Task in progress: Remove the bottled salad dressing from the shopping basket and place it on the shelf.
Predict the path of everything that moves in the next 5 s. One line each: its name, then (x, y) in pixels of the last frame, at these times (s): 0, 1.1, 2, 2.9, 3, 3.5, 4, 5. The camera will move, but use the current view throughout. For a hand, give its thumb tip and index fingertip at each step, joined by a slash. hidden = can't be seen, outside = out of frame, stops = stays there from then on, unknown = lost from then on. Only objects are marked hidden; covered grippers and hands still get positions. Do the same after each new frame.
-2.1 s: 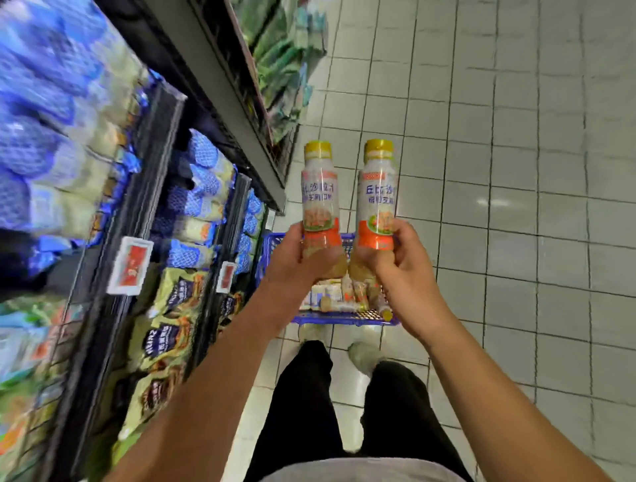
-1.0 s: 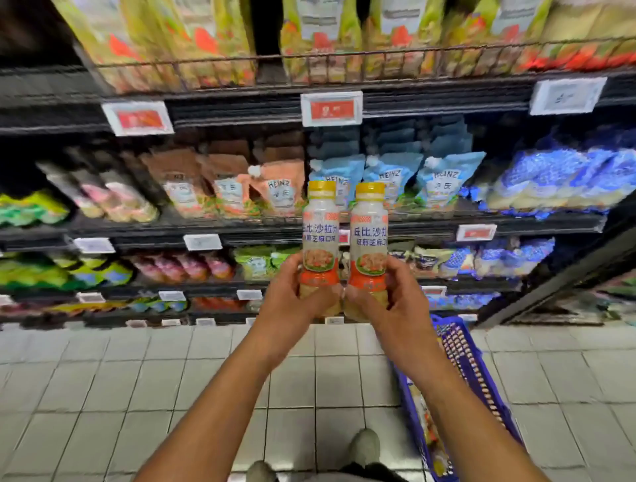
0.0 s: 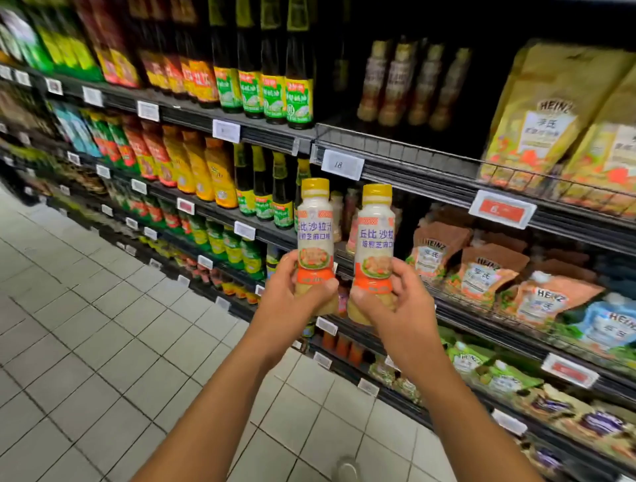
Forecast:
yellow-capped sesame dressing bottle: (315, 244) (371, 76) (403, 108) (418, 98) (419, 98) (421, 93) (415, 90) (415, 90)
yellow-capped sesame dressing bottle: (375, 252) (407, 72) (426, 107) (441, 98) (442, 98) (445, 94) (439, 90) (439, 90)
left hand: (338, 282)/(325, 255) (375, 95)/(378, 95) (406, 126)/(396, 123) (413, 115)/(410, 108) (411, 115)/(410, 107) (413, 115)/(409, 113) (422, 96)/(413, 101) (515, 225)/(524, 219)
right hand: (352, 292)/(371, 260) (389, 101)/(407, 93) (402, 132)/(431, 120) (426, 134)/(444, 125) (427, 132)/(445, 122) (429, 123)/(447, 114) (432, 109)/(440, 117) (516, 242)/(522, 239)

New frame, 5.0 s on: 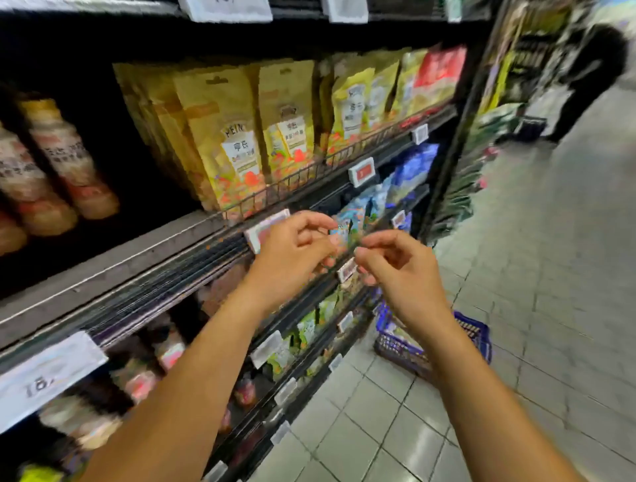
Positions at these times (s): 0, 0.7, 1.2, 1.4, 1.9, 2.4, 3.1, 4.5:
yellow-capped sesame dressing bottle: hidden hidden hidden hidden (427, 369) (427, 369) (427, 369) (418, 354)
left hand: (333, 237)/(337, 229) (511, 259)/(518, 251) (510, 247)/(515, 242) (498, 234)/(501, 230) (474, 228)/(479, 226) (469, 248)/(472, 247) (439, 322)/(442, 322) (427, 346)/(425, 348)
right hand: (353, 249)/(358, 245) (560, 273)/(570, 267) (551, 258)/(557, 254) (534, 243)/(539, 240) (514, 236)/(517, 234) (510, 256)/(509, 256) (470, 333)/(471, 335) (437, 354)/(443, 358)

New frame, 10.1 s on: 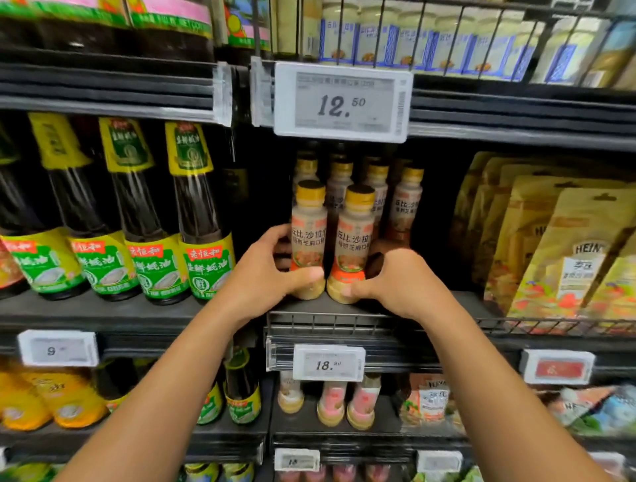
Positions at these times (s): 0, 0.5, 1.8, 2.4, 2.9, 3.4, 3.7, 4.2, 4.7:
yellow-capped sesame dressing bottle: (308, 240) (304, 225) (301, 213) hidden hidden hidden hidden hidden hidden
yellow-capped sesame dressing bottle: (352, 244) (342, 230) (340, 227) (340, 227) hidden hidden hidden hidden hidden
left hand: (321, 274)/(303, 230) (312, 261)/(296, 239) (374, 260)/(367, 243) outside outside outside outside outside outside
right hand: (334, 291)/(354, 274) (334, 271)/(351, 240) (380, 265)/(385, 255) outside outside outside outside outside outside

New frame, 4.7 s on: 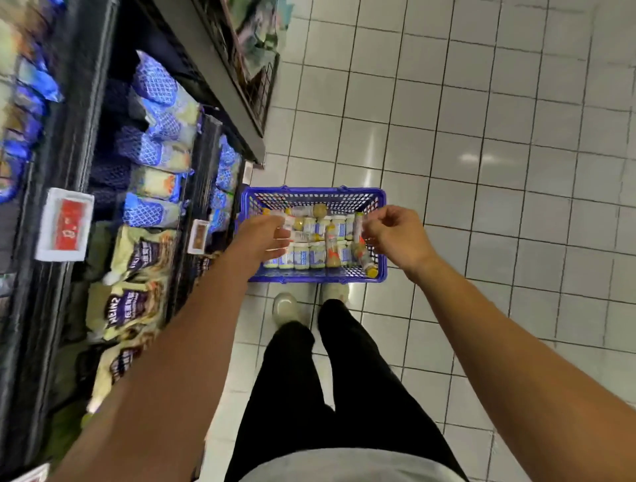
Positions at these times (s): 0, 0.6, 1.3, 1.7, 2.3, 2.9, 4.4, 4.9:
yellow-capped sesame dressing bottle: (303, 237) (303, 237) (298, 237) (298, 236) (314, 230) (286, 130) hidden hidden
yellow-capped sesame dressing bottle: (332, 245) (332, 245) (330, 246) (330, 246) (340, 241) (351, 137) hidden hidden
left hand: (282, 219)/(286, 224) (290, 241)/(290, 244) (295, 242)/(290, 232) (299, 236)/(290, 233) (318, 240)/(315, 236) (312, 183)/(299, 154) unknown
right hand: (370, 219)/(365, 225) (352, 239)/(350, 243) (325, 258)/(332, 259) (324, 252)/(331, 255) (335, 246)/(338, 253) (324, 171)/(333, 155) unknown

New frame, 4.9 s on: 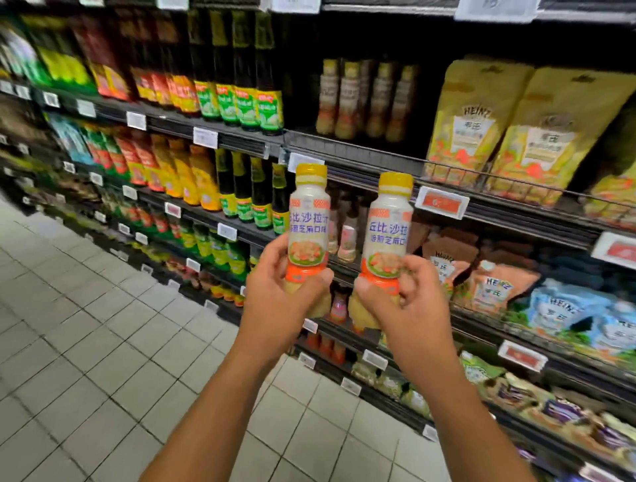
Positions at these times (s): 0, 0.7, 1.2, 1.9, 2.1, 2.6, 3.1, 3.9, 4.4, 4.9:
yellow-capped sesame dressing bottle: (308, 238) (305, 145) (339, 89) (363, 114) (365, 115) (368, 115) (376, 113) (366, 98) (366, 98) hidden
yellow-capped sesame dressing bottle: (384, 248) (353, 147) (373, 96) (388, 116) (386, 115) (389, 114) (395, 110) (387, 101) (387, 101) hidden
left hand: (329, 275)/(308, 237) (320, 162)/(301, 142) (345, 100)/(343, 92) (371, 129)/(358, 123) (371, 134)/(357, 122) (364, 140)/(349, 134) (351, 147)/(354, 127) (384, 116)/(376, 119) (405, 135)/(403, 133) (493, 232)/(492, 231)
right hand: (355, 285)/(383, 261) (335, 176)/(356, 162) (356, 117)/(380, 111) (371, 135)/(396, 132) (370, 135)/(396, 131) (378, 142)/(398, 140) (386, 137)/(403, 130) (390, 123)/(406, 118) (409, 148)/(412, 142) (501, 280)/(502, 273)

